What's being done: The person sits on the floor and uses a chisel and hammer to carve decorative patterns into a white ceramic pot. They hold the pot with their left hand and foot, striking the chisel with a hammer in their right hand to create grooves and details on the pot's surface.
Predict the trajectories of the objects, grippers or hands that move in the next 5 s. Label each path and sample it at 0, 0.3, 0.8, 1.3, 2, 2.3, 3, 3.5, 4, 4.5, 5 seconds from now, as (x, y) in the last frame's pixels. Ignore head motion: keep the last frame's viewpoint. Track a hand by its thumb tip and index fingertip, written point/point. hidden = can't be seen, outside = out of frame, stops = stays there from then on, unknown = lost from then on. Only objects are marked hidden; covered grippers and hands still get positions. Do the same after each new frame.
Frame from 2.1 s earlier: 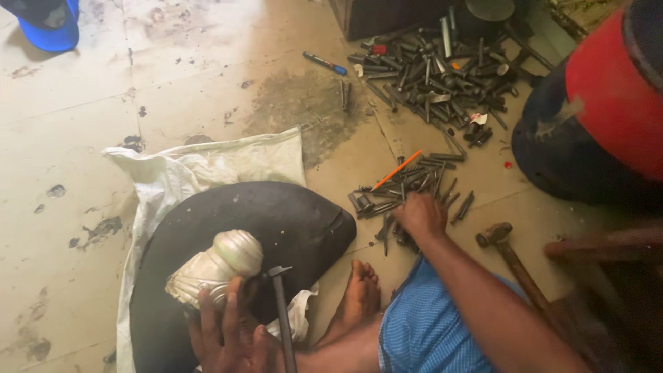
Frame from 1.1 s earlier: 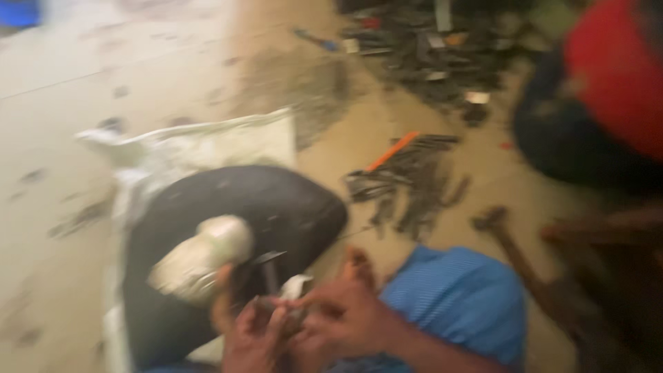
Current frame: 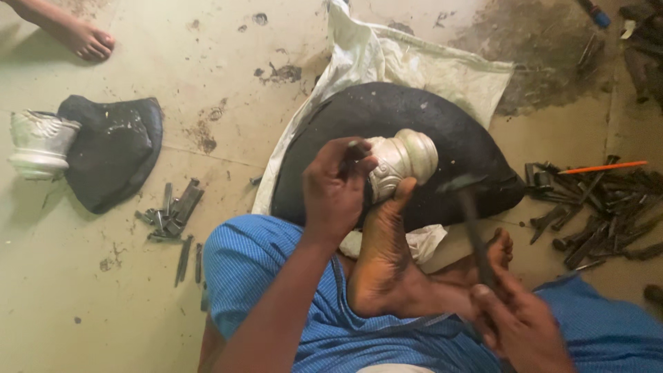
small steel chisel: (359, 150) (375, 154) (377, 159) (377, 158) (378, 157) (376, 158) (376, 158) (382, 155) (386, 154) stops
black-handled hammer: (478, 247) (510, 228) (482, 206) (482, 192) (445, 187) (448, 189) (491, 200) (505, 184) (514, 186) (460, 190) (526, 185)
left hand: (374, 160)/(362, 150) (384, 159)/(377, 148) (373, 169)/(381, 148) (373, 170)/(380, 153) (378, 167)/(378, 152) (379, 168)/(381, 153) (382, 163)/(381, 150) (375, 167)/(385, 150) (383, 167)/(388, 154) (389, 160)/(388, 155) (390, 160)/(387, 156)
right hand: (477, 288)/(472, 270) (515, 290)/(528, 250) (503, 265)/(502, 224) (504, 261)/(506, 218) (503, 259)/(497, 222) (501, 259)/(492, 226) (503, 257)/(518, 220) (518, 249)/(536, 212) (519, 248)/(531, 213) (491, 242)/(492, 197) (519, 252)/(531, 209)

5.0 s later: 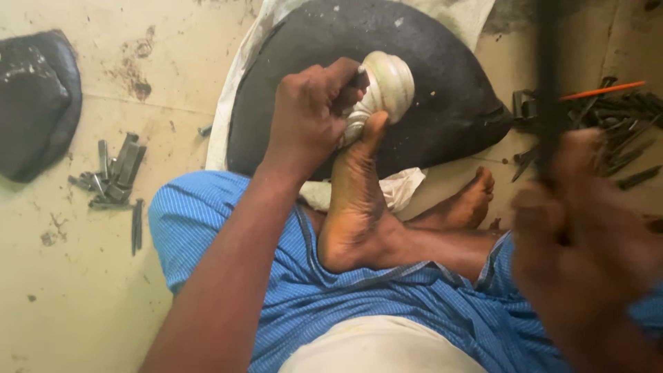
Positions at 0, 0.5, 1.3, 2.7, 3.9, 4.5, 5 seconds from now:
small steel chisel: (359, 77) (365, 81) (371, 81) (365, 78) (356, 73) (351, 74) (318, 59)
black-handled hammer: (550, 88) (488, 85) (459, 108) (609, 94) (445, 98) (441, 95) (554, 100)
left hand: (359, 85)/(356, 78) (361, 91)/(356, 85) (366, 103)/(367, 83) (362, 90)/(363, 71) (359, 86)/(355, 68) (355, 85)/(351, 66) (336, 71)/(331, 61)
right hand: (515, 187)/(536, 132) (505, 184)/(524, 135) (506, 191)/(520, 146) (536, 186)/(576, 126) (492, 190)/(502, 148) (489, 181)/(496, 137) (511, 182)/(566, 126)

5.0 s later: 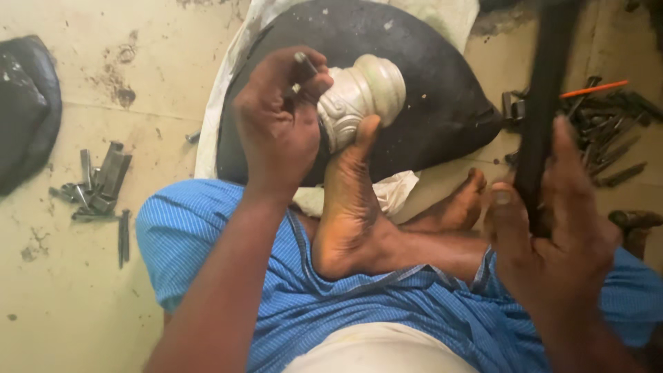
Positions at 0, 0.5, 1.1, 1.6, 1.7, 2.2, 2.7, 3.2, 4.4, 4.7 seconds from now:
small steel chisel: (306, 65) (318, 71) (351, 80) (356, 87) (358, 83) (361, 85) (330, 61) (348, 58) (353, 75) (348, 76)
black-handled hammer: (545, 104) (493, 143) (492, 123) (435, 115) (467, 93) (489, 94) (525, 119) (468, 161) (436, 119) (432, 107)
left hand: (325, 77)/(319, 66) (343, 81)/(333, 69) (357, 94)/(353, 76) (353, 95)/(354, 89) (353, 98)/(354, 83) (352, 101)/(357, 83) (338, 86)/(344, 72) (341, 81)/(346, 57) (331, 99)/(355, 67) (338, 99)/(346, 79)
right hand: (504, 186)/(557, 129) (490, 209)/(518, 156) (505, 206)/(529, 148) (482, 175)/(498, 112) (491, 172)/(512, 106) (477, 202)/(488, 140) (503, 210)/(529, 164) (473, 231)/(488, 183) (481, 189)/(485, 141) (475, 202)/(468, 146)

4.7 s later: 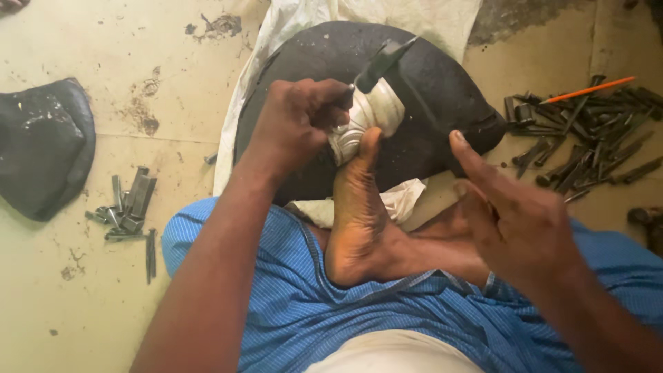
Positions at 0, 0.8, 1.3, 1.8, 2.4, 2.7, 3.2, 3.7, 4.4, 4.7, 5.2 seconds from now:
small steel chisel: (348, 93) (344, 102) (340, 107) (338, 106) (340, 114) (342, 115) (341, 118) (316, 110) (329, 106) (336, 106) (310, 85)
black-handled hammer: (428, 116) (592, 98) (431, 113) (413, 127) (407, 127) (406, 132) (441, 138) (481, 151) (466, 130) (513, 93) (510, 90)
left hand: (340, 114)/(346, 96) (343, 114)/(345, 97) (343, 121)/(341, 101) (346, 123)/(340, 106) (348, 124)/(337, 118) (347, 126)/(339, 117) (351, 124)/(341, 112) (338, 107)/(330, 92) (335, 110)/(333, 94) (335, 114)/(338, 94) (329, 98)/(323, 89)
right hand: (478, 205)/(465, 150) (492, 194)/(509, 136) (482, 205)/(486, 155) (478, 210)/(484, 164) (499, 221)/(504, 175) (485, 225)/(480, 189) (472, 218)/(463, 181) (490, 216)/(508, 182) (486, 199)/(509, 159) (523, 198)/(554, 151) (525, 187)/(554, 141)

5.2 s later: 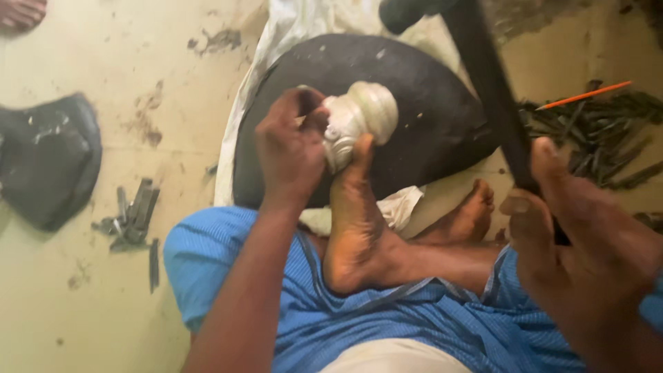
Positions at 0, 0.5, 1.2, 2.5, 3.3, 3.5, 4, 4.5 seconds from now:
small steel chisel: (306, 96) (329, 107) (332, 105) (343, 111) (350, 112) (352, 113) (354, 113) (358, 114)
black-handled hammer: (497, 98) (454, 120) (496, 102) (497, 106) (537, 107) (642, 121) (435, 139) (615, 148)
left hand: (325, 109)/(318, 100) (330, 121)/(331, 101) (330, 124)/(334, 104) (355, 129)/(342, 111) (342, 124)/(346, 112) (343, 126)/(347, 112) (354, 124)/(351, 114) (354, 124)/(352, 112)
right hand: (516, 194)/(542, 148) (494, 199)/(507, 160) (489, 193)/(494, 143) (502, 207)/(519, 161) (535, 225)/(568, 169) (579, 229)/(607, 187) (496, 225)/(493, 182) (493, 225)/(499, 180)

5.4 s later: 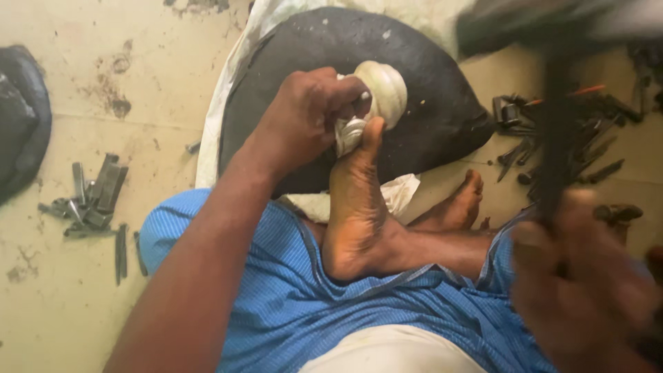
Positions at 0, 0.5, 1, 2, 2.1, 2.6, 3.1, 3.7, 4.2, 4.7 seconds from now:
small steel chisel: (364, 100) (315, 70) (286, 49) (267, 45) (275, 39) (336, 36) (276, 21) (327, 37) stops
black-handled hammer: (556, 130) (491, 156) (521, 167) (487, 136) (492, 122) (460, 167) (463, 161) (424, 70) outside (408, 51)
left hand: (349, 112)/(356, 101) (309, 98)/(328, 80) (303, 52)/(296, 40) (285, 60)/(282, 54) (286, 48)/(289, 48) (333, 47)/(335, 43) (292, 38)/(284, 20) (325, 56)/(324, 28) (332, 53)/(330, 19) (326, 53)/(333, 34)
right hand: (484, 235)/(487, 205) (505, 220)/(521, 191) (499, 237)/(530, 191) (494, 210)/(510, 163) (494, 207)/(510, 161) (473, 235)/(480, 192) (474, 232)/(485, 185) (454, 151)/(452, 99) (423, 101)/(418, 63) (397, 100)/(418, 72)

